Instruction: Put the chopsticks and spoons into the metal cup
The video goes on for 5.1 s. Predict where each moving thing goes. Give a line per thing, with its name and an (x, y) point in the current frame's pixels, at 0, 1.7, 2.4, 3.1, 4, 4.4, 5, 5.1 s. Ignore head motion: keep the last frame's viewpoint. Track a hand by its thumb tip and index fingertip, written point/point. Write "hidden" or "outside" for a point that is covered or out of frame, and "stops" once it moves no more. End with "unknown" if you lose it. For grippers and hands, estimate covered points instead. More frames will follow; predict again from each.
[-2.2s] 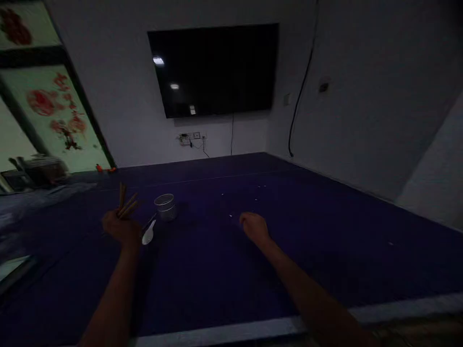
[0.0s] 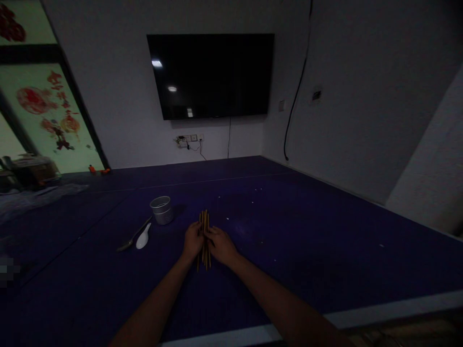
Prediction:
left hand: (201, 233)/(208, 226) (203, 235)/(202, 236) (201, 236)/(200, 232) (201, 231)/(202, 227) stops

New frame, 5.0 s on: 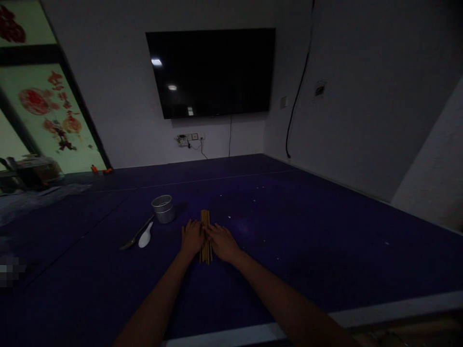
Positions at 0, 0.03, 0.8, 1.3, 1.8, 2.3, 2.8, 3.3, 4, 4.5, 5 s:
white soup spoon: (145, 235) (145, 235) (145, 235) (145, 235) (149, 229) (138, 214) (203, 212) (211, 217) (215, 233) stops
left hand: (202, 229)/(202, 224) (202, 229)/(202, 224) (202, 228)/(202, 224) (186, 217)/(184, 219) (151, 232)/(145, 233) (144, 217)/(136, 214) (205, 220)/(202, 211) (211, 224)/(210, 216) (209, 234)/(214, 230) stops
right hand: (209, 240)/(202, 229) (210, 240)/(202, 229) (210, 239)/(202, 229) (210, 236)/(204, 228) (210, 235)/(204, 229) (210, 234)/(204, 228) (209, 234)/(205, 215) (213, 231)/(210, 213) (218, 236)/(210, 232) (217, 237)/(212, 237) (215, 237)/(212, 233)

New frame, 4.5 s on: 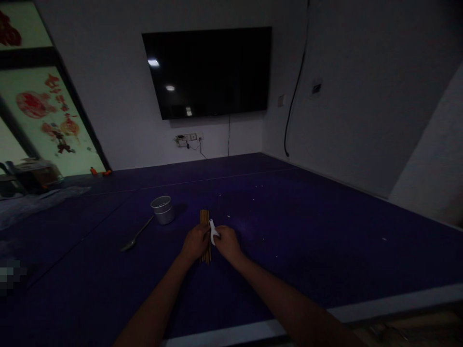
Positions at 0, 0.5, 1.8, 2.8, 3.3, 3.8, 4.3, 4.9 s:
metal spoon: (137, 234) (137, 234) (142, 229) (163, 207) (208, 221) (226, 228) stops
left hand: (208, 234)/(216, 230) (209, 234)/(213, 230) (138, 237)/(133, 241) (166, 211)/(166, 210) (210, 224)/(211, 225) (214, 233)/(217, 227) (216, 237)/(219, 229) (216, 237)/(220, 229)
right hand: (216, 237)/(212, 237) (214, 236)/(211, 233) (216, 230)/(212, 223) (215, 225)/(210, 216) (209, 225)/(207, 224) (225, 224)/(222, 225) (226, 231)/(224, 234) (226, 232)/(222, 235)

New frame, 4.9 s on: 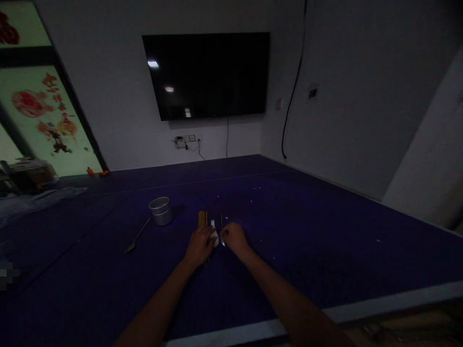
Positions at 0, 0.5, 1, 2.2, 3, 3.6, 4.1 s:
metal spoon: (137, 236) (137, 236) hidden (222, 211) (231, 230) (232, 233) (232, 233)
left hand: (214, 238)/(218, 230) (200, 224)/(201, 220) unknown
right hand: (224, 233)/(220, 236) (222, 231)/(220, 232) (222, 226)/(220, 224) (220, 214)/(214, 219) (231, 222)/(226, 224) (232, 223)/(229, 227) (233, 225)/(231, 227)

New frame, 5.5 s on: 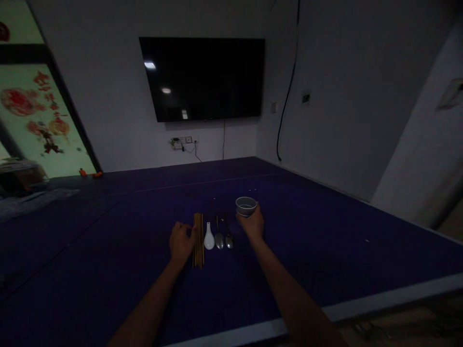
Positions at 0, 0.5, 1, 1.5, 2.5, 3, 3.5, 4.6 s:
pair of wooden chopsticks: hidden hidden hidden (190, 241) (188, 239) (207, 223) (272, 203) (259, 199)
left hand: (195, 226)/(193, 231) (195, 234)/(191, 240) (196, 235)/(192, 241) (195, 237)/(187, 240) (190, 239)/(186, 243) (205, 232)/(204, 234) (204, 230)/(202, 233) (198, 231)/(195, 237)
right hand: (238, 214)/(257, 202) (236, 213)/(262, 201) (219, 221)/(220, 225) (220, 221)/(222, 228) (221, 219)/(222, 228) (211, 220)/(212, 232) (265, 202)/(255, 201) (260, 200)/(258, 197)

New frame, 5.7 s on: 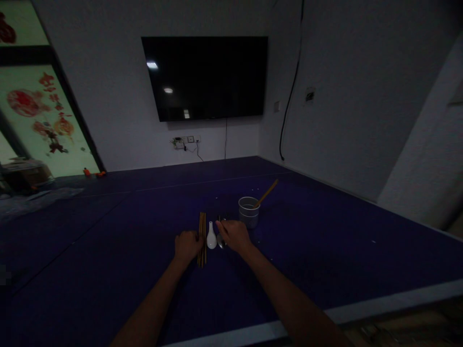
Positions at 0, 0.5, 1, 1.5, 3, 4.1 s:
pair of wooden chopsticks: (263, 199) (263, 199) (263, 199) (263, 199) (263, 199) (254, 192)
pair of wooden chopsticks: hidden (196, 240) (196, 240) (204, 220) (261, 195) (245, 193)
left hand: (201, 237)/(197, 243) (199, 236)/(193, 243) (199, 239)/(195, 243) (203, 229)/(200, 234) (211, 232)/(207, 231) (210, 231)/(206, 232)
right hand: (217, 223)/(221, 232) (217, 223)/(221, 232) (217, 223)/(221, 233) (214, 220)/(212, 226) (254, 201)/(262, 200) (253, 202)/(252, 194)

